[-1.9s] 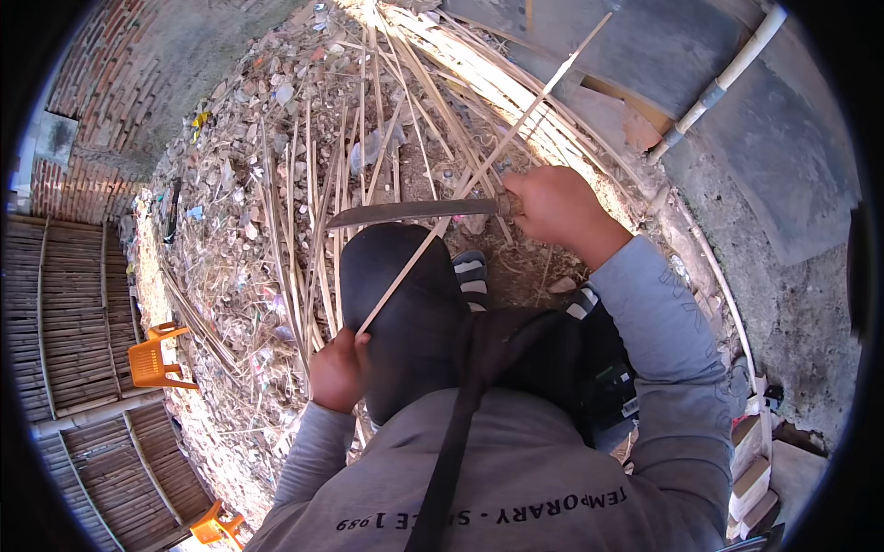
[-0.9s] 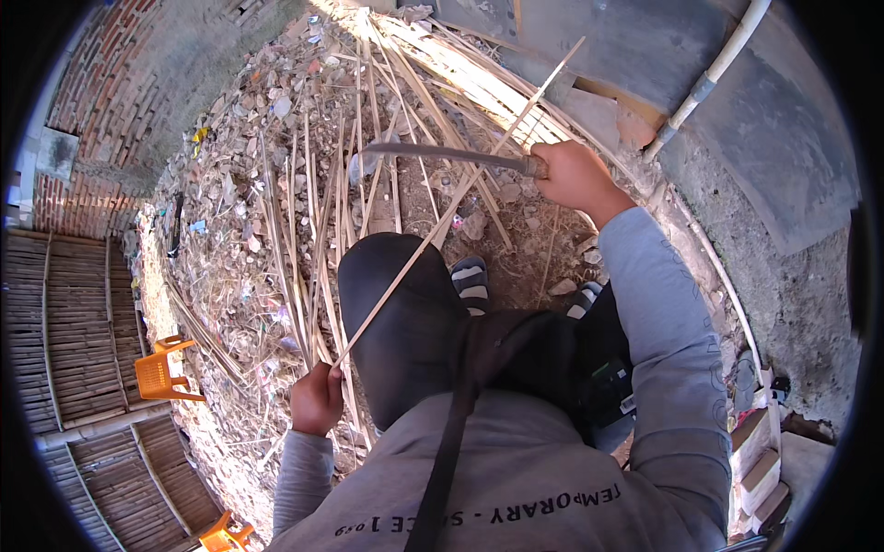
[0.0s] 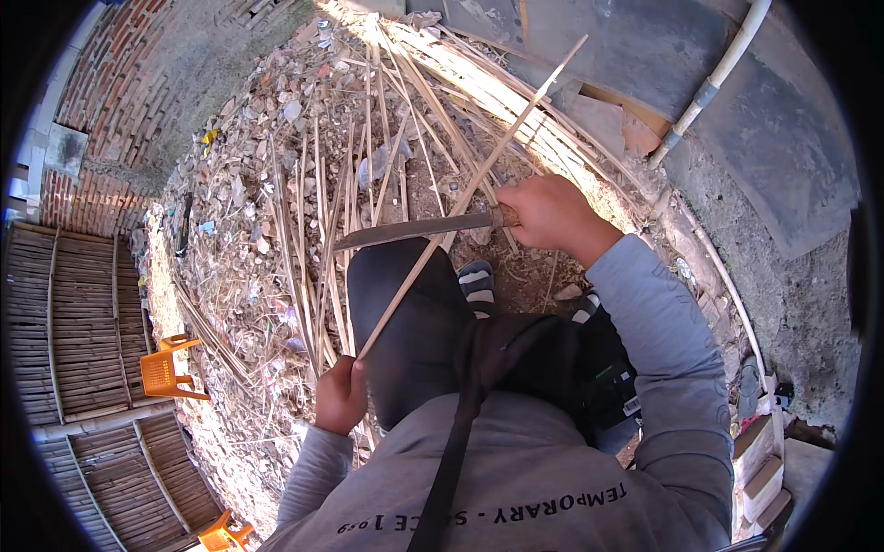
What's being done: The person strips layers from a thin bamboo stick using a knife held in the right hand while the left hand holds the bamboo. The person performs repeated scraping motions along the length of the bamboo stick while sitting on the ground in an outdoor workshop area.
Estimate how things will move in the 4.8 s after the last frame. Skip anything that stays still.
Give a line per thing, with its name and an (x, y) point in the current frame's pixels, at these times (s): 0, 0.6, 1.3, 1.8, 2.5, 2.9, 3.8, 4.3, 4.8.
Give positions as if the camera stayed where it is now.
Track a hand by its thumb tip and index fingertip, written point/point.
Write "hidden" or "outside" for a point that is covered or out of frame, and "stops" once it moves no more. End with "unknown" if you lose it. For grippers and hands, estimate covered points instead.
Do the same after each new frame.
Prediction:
long knife with wooden handle: (431, 226) (468, 148) (473, 155) (477, 142) (447, 162) (426, 217) (434, 202) (421, 217) (447, 170)
thin bamboo strip: (467, 193) (477, 196) (468, 187) (475, 198) (464, 175) (461, 174) (474, 180) stops
left hand: (359, 360)/(357, 376) (358, 353)/(354, 370) (362, 350)/(357, 369) (357, 349)/(349, 366) (361, 348)/(355, 365) stops
right hand: (517, 220)/(515, 206) (535, 195)/(531, 173) (535, 202)/(532, 187) (541, 188)/(540, 170) (526, 200)/(525, 184) (517, 221)/(511, 204) (515, 219)/(512, 202) (515, 225)/(505, 204) (523, 205)/(519, 185)

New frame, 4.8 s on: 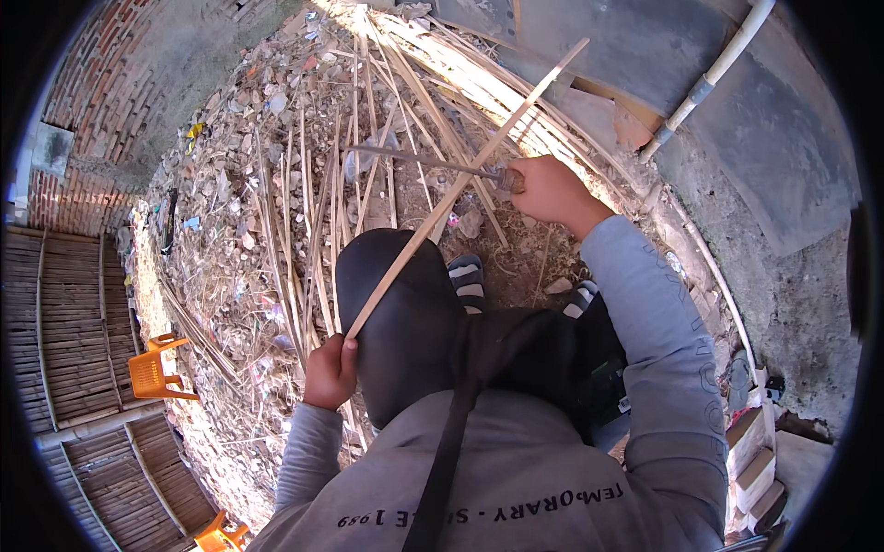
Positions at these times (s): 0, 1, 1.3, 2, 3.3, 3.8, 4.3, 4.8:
long knife with wooden handle: (438, 163) (456, 139) (446, 156) (450, 183) (434, 170) (422, 169) (421, 180) (433, 154)
thin bamboo strip: (464, 179) (452, 168) (447, 172) (424, 231) (466, 169) (467, 162) stops
left hand: (352, 340)/(346, 359) (348, 336)/(348, 358) (357, 342)/(347, 361) (331, 365)/(317, 363) (348, 341)/(344, 359) (350, 342)/(347, 358) (351, 342)/(345, 356) (352, 338)/(346, 351)
right hand: (515, 199)/(511, 179) (522, 187)/(521, 160) (518, 194)/(518, 176) (530, 205)/(524, 192) (520, 200)/(515, 186) (512, 204)/(509, 180) (518, 203)/(515, 181) (521, 193)/(518, 181)

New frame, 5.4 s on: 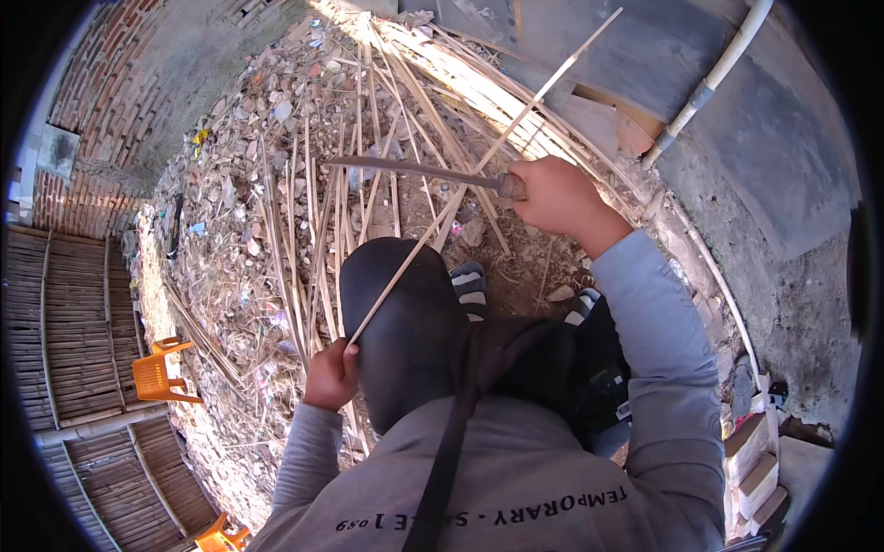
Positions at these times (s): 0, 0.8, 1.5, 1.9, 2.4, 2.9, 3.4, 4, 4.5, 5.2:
long knife with wooden handle: (431, 171) (422, 186) (425, 211) (423, 198) (444, 169) (429, 168) (422, 220) (513, 119) (450, 156) (424, 224)
thin bamboo strip: (478, 168) (476, 168) (475, 179) (475, 182) (479, 176) (470, 166) (472, 172) (463, 187) (453, 171) (450, 178)
left hand: (355, 344)/(350, 354) (353, 336)/(349, 350) (349, 358)/(346, 376) (351, 354)/(348, 369) (353, 348)/(347, 361) (352, 347)/(348, 362) (345, 353)/(343, 368) (326, 369)/(326, 386) (320, 370)/(332, 389) (345, 361)/(339, 375)
right hand: (522, 202)/(520, 187) (516, 206)/(515, 187) (521, 216)/(518, 198) (517, 215)/(511, 195) (530, 203)/(524, 182) (522, 202)/(518, 180) (519, 206)/(515, 187) (554, 172)/(557, 158) (534, 195)/(535, 175) (520, 217)/(517, 202)

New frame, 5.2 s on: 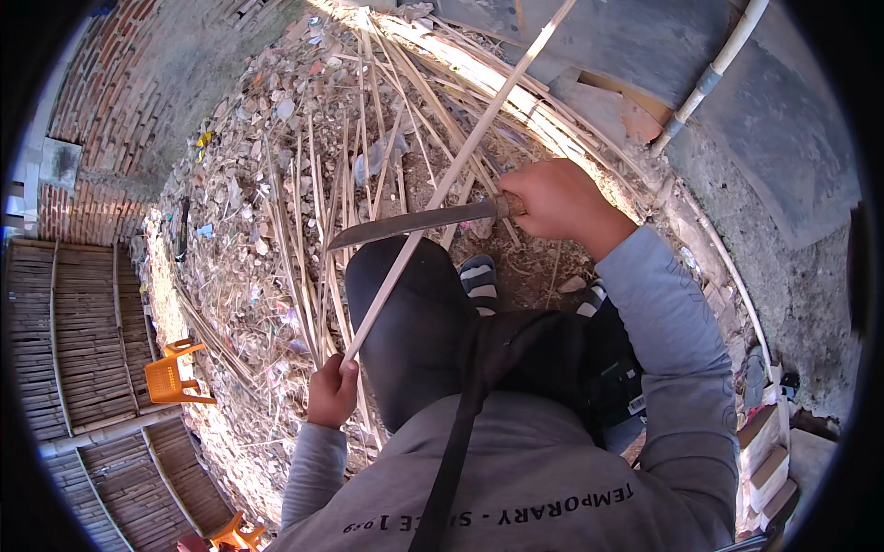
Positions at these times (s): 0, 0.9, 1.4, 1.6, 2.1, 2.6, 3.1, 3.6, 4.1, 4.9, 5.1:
long knife with wooden handle: (428, 219) (443, 167) (411, 206) (447, 160) (437, 151) (423, 176) (477, 90) (415, 185) (416, 231) (418, 221) (436, 175)
thin bamboo strip: (453, 171) (477, 173) (464, 171) (475, 177) (466, 172) (463, 169) (451, 162) (448, 168) (470, 173) (459, 170) (461, 167)
right hand: (526, 209)/(522, 193) (530, 195)/(532, 186) (510, 207)/(514, 193) (525, 190)/(532, 177) (526, 189)/(525, 178) (524, 196)/(523, 179) (548, 152)/(555, 134) (508, 208)/(506, 183) (520, 222)/(509, 202) (524, 213)/(505, 186) (529, 201)/(517, 180)

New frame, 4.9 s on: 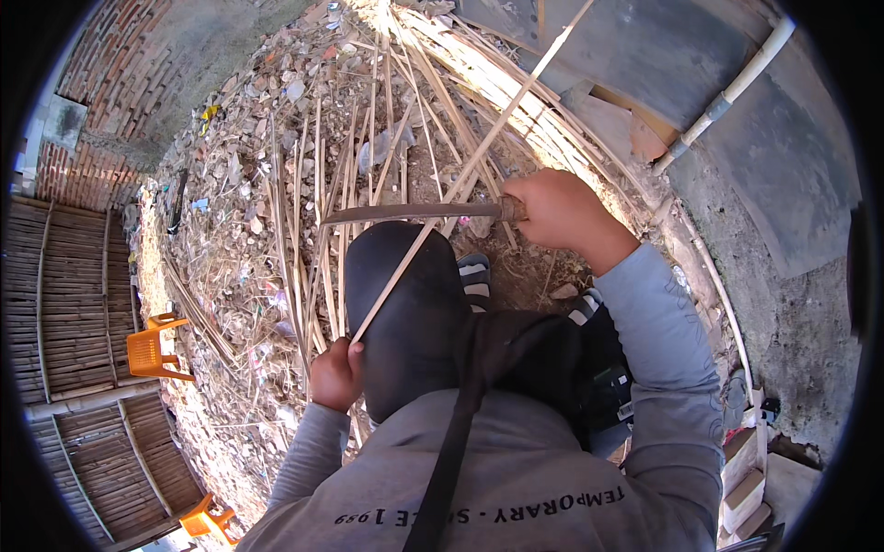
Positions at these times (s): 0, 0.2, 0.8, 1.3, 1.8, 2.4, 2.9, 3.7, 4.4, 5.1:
long knife with wooden handle: (425, 210) (448, 166) (416, 209) (449, 171) (467, 142) (425, 212) (452, 176) (444, 183) (450, 153) (462, 155)
thin bamboo strip: (470, 166) (472, 162) (466, 166) (466, 166) (467, 168) (468, 185) (473, 175) (474, 174) (461, 168) (477, 169)
left hand: (359, 340)/(351, 351) (359, 337)/(351, 348) (356, 336)/(348, 348) (357, 339)/(346, 354) (352, 343)/(345, 357) (342, 362)/(336, 376) (343, 356)/(338, 366) (345, 356)/(339, 363) (343, 353)/(337, 361) (344, 345)/(337, 359)
right hand: (531, 214)/(514, 186) (537, 203)/(527, 180) (523, 216)/(513, 195) (529, 207)/(525, 198) (546, 188)/(541, 176) (523, 214)/(516, 194) (540, 206)/(530, 187) (539, 201)/(536, 193) (536, 193)/(530, 173) (547, 194)/(539, 173)

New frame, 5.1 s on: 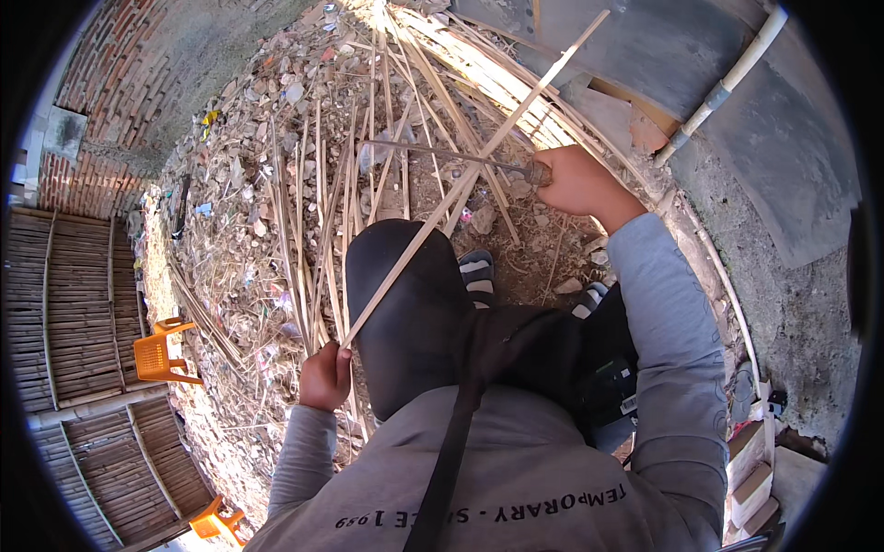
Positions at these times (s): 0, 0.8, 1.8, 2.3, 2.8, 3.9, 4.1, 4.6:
long knife with wooden handle: (456, 156) (448, 175) (451, 176) (446, 166) (435, 178) (454, 165) (432, 180) (426, 193)
left hand: (346, 349)/(340, 363) (336, 359)/(332, 374) (346, 348)/(346, 353) (354, 339)/(350, 351) (354, 340)/(351, 356) (361, 332)/(350, 346) stops
right hand: (542, 192)/(534, 171) (542, 201)/(533, 178) (542, 192)/(539, 186) (533, 197)/(528, 180) (527, 204)/(522, 184) (539, 198)/(535, 184) (527, 204)/(522, 189) (524, 207)/(519, 190)

